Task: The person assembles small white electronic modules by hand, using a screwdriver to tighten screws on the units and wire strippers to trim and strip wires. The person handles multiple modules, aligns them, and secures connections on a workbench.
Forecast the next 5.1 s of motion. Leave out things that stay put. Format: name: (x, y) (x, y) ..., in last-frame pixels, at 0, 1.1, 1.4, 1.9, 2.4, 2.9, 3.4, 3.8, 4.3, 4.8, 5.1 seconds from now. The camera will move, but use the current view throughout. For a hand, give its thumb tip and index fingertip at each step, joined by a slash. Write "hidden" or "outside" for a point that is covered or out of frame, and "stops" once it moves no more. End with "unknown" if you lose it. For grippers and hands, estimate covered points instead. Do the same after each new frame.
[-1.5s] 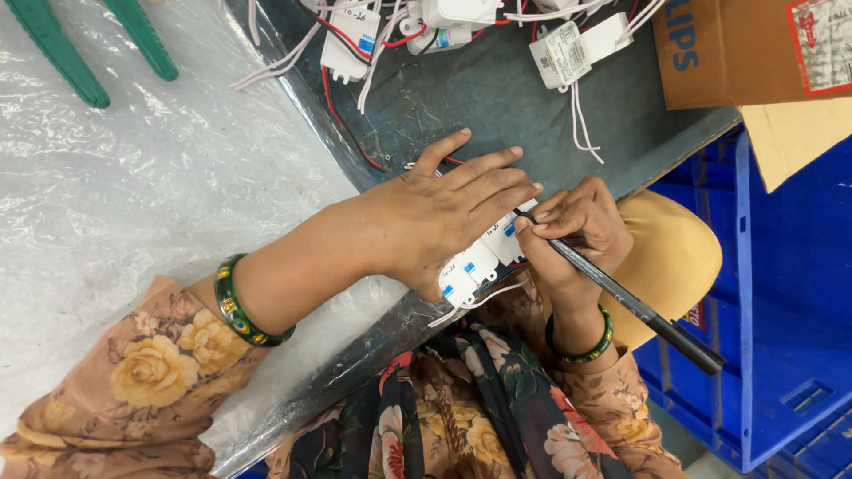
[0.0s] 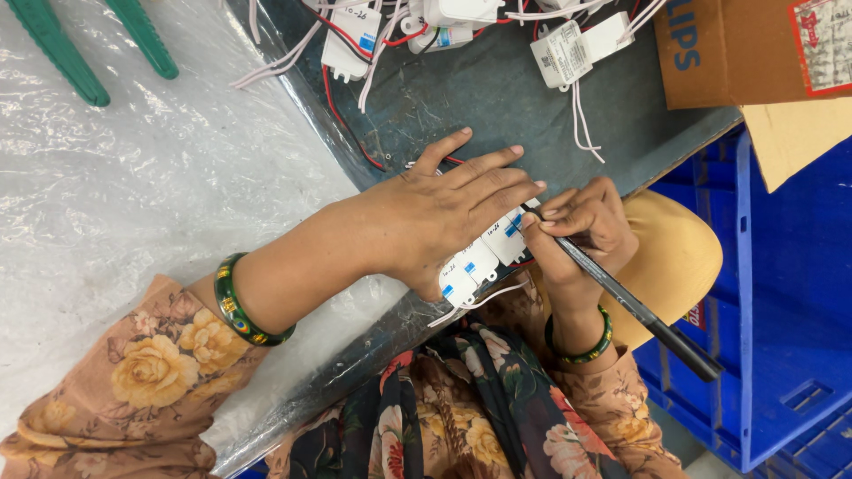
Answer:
black marker pen: (618, 290) (625, 288) (620, 286) (623, 285) (624, 284) (648, 289) outside (836, 463) outside outside outside
black pen cap: (691, 354) (695, 350) (689, 347) (694, 346) (693, 344) (717, 358) outside (678, 416) outside outside outside
white wired module: (454, 283) (455, 283) (455, 283) (455, 280) (454, 280) (458, 281) (471, 271) (583, 243) outside stops
white wired module: (477, 261) (479, 261) (478, 260) (478, 259) (477, 258) (481, 258) (493, 251) (588, 180) outside stops
white wired module: (503, 239) (506, 239) (505, 240) (504, 237) (504, 237) (509, 237) (524, 231) (648, 137) hidden hidden hidden
white wired module: (526, 210) (530, 210) (528, 211) (528, 210) (526, 211) (535, 215) (553, 204) (698, 88) hidden hidden hidden
left hand: (437, 307)/(535, 190) (434, 304)/(535, 190) (434, 305)/(535, 191) (431, 303)/(533, 188) (435, 305)/(535, 186) (435, 304)/(543, 184) (440, 285)/(559, 213) (532, 198)/outside (443, 443)/(458, 388) outside/(317, 417) (511, 475)/(531, 399)
right hand: (526, 216)/(554, 234) (528, 215)/(553, 231) (526, 213)/(551, 230) (529, 213)/(553, 228) (527, 211)/(553, 226) (561, 211)/(588, 230) (675, 182)/(689, 188) (686, 243)/(599, 261) (485, 374)/(511, 372) (619, 354)/(616, 348) (708, 444)/(706, 421)

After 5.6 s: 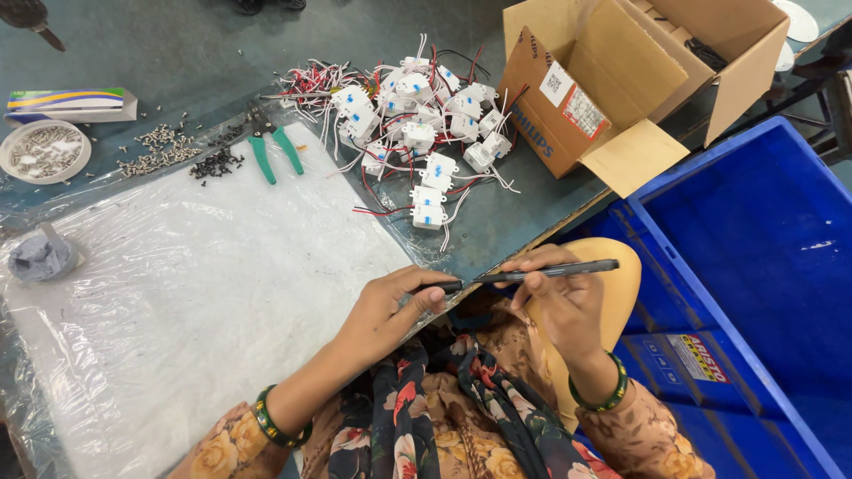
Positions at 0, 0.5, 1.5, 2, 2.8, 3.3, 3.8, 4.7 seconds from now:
black marker pen: (543, 271) (511, 274) (290, 235) stops
black pen cap: (442, 286) (452, 285) hidden hidden (249, 263) stops
green-handled wire stripper: (269, 141) (269, 141) (290, 118) (312, 132) (553, 231) (530, 218) (477, 164) (447, 184)
white wired module: (427, 217) (427, 217) (427, 217) (427, 217) (423, 213) (420, 210) (438, 247) (374, 221)
left hand: (442, 293)/(453, 283) (449, 290)/(460, 280) (310, 130)/(267, 113) (315, 148)/(298, 125) (453, 241)/(457, 215) (446, 216)/(443, 210) (448, 228)/(448, 227) (410, 195)/(419, 197)
right hand: (530, 275)/(522, 267) (486, 278)/(482, 273) (615, 267)/(629, 253) (500, 211)/(500, 203) (531, 263)/(518, 251) (497, 240)/(489, 225) (455, 215)/(455, 215) (470, 220)/(453, 196)

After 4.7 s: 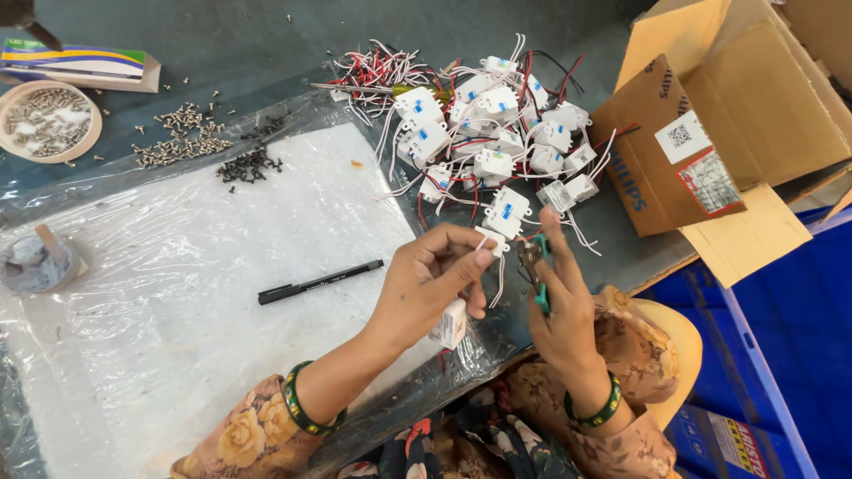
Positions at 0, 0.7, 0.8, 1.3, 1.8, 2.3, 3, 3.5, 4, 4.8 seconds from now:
green-handled wire stripper: (538, 266) (525, 264) (525, 262) (527, 267) (524, 270) (517, 268) (520, 266) (521, 261) (516, 276) (512, 280)
left hand: (483, 259)/(490, 256) (476, 258)/(485, 258) (475, 258)/(485, 258) (476, 261)/(483, 259) (477, 258)/(478, 259) (478, 260)/(483, 255) (478, 263)/(484, 255) (478, 263)/(482, 259) (474, 263)/(472, 265) (477, 267)/(458, 262)
right hand: (538, 283)/(525, 252) (528, 283)/(518, 231) (528, 281)/(518, 234) (517, 282)/(526, 263) (513, 284)/(528, 274) (505, 281)/(498, 242) (515, 277)/(513, 246) (531, 273)/(519, 238) (490, 287)/(517, 285) (507, 298)/(514, 285)

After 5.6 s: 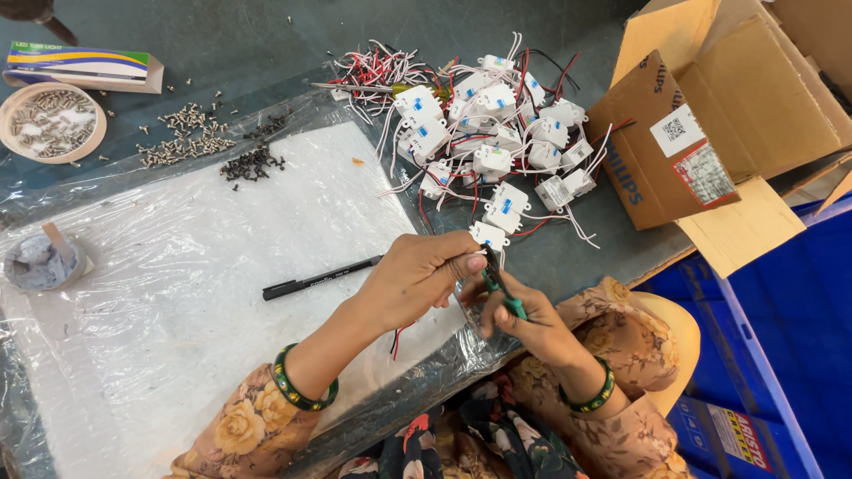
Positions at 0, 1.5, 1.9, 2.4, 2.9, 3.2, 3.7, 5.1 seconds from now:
green-handled wire stripper: (502, 289) (526, 265) (521, 263) (521, 262) (521, 262) (520, 262) (524, 263) (548, 250)
white wired module: hidden (445, 306) (445, 311) (442, 311) (443, 310) (441, 310) (440, 310) (481, 291)
left hand: (483, 257)/(474, 277) (480, 252)/(483, 254) (477, 250)/(485, 249) (478, 250)/(488, 248) (477, 254)/(491, 247) (478, 255)/(490, 249) (479, 255)/(489, 248) (504, 250)/(501, 249)
right hand: (500, 311)/(487, 325) (525, 278)/(512, 254) (524, 283)/(509, 259) (527, 280)/(512, 254) (523, 283)/(512, 239) (520, 284)/(513, 241) (524, 283)/(527, 264) (547, 262)/(512, 248)

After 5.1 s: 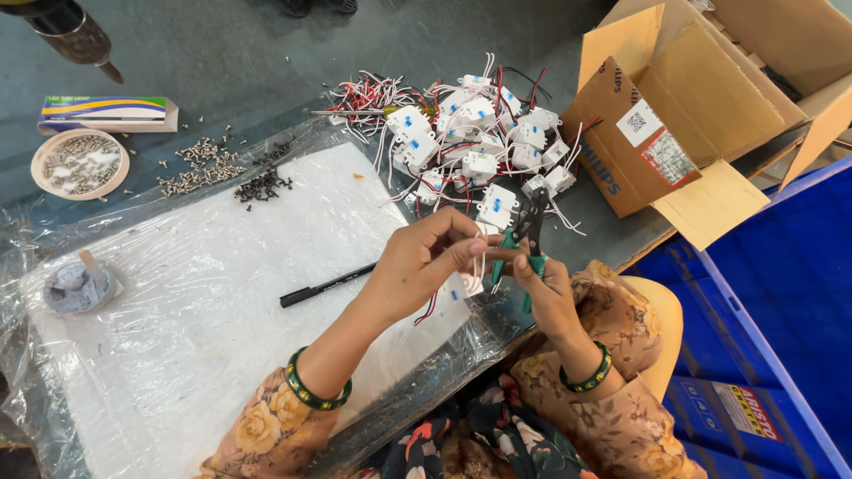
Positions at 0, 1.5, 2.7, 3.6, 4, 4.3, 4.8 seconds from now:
green-handled wire stripper: (523, 249) (549, 246) (511, 258) (500, 268) (499, 269) stops
white wired module: (461, 286) (457, 326) (442, 308) (434, 314) (434, 314) (435, 314) hidden
left hand: (476, 246)/(476, 247) (491, 283)/(488, 277) (464, 258)/(468, 250) (461, 263)/(467, 256) (461, 263)/(467, 258) (462, 262)/(467, 257) (469, 260)/(461, 265)
right hand: (522, 258)/(492, 251) (528, 259)/(512, 249) (517, 273)/(507, 258) (504, 281)/(490, 249) (490, 281)/(494, 263) (485, 282)/(506, 278) (485, 286)/(490, 276)

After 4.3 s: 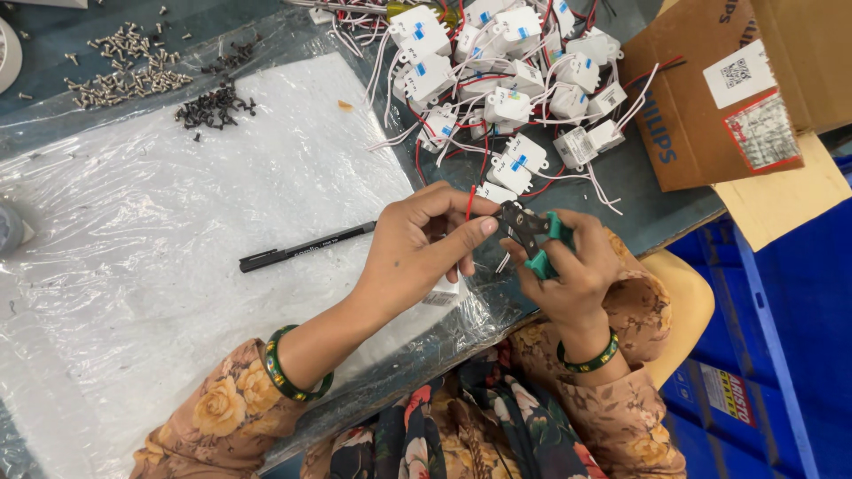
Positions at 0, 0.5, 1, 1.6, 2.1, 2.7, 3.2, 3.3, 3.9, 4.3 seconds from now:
green-handled wire stripper: (535, 236) (526, 234) (553, 225) (535, 214) (532, 217) (530, 222) (528, 224) (528, 224) (539, 230) (539, 231)
white wired module: (443, 289) hidden hidden (436, 270) (443, 270) (441, 269) hidden hidden hidden hidden
left hand: (489, 226)/(495, 216) (501, 228)/(486, 227) (492, 216)/(506, 217) (484, 202)/(494, 199) (483, 212)/(493, 206) (479, 212)/(491, 205) (483, 214)/(492, 210) stops
right hand: (508, 240)/(537, 241) (508, 245)/(517, 235) (548, 248)/(506, 240) (516, 232)/(508, 225) (535, 236)/(527, 220) (532, 248)/(517, 217) (527, 250)/(514, 202) (527, 250)/(515, 202) (510, 241)/(536, 228) (506, 241)/(545, 246)

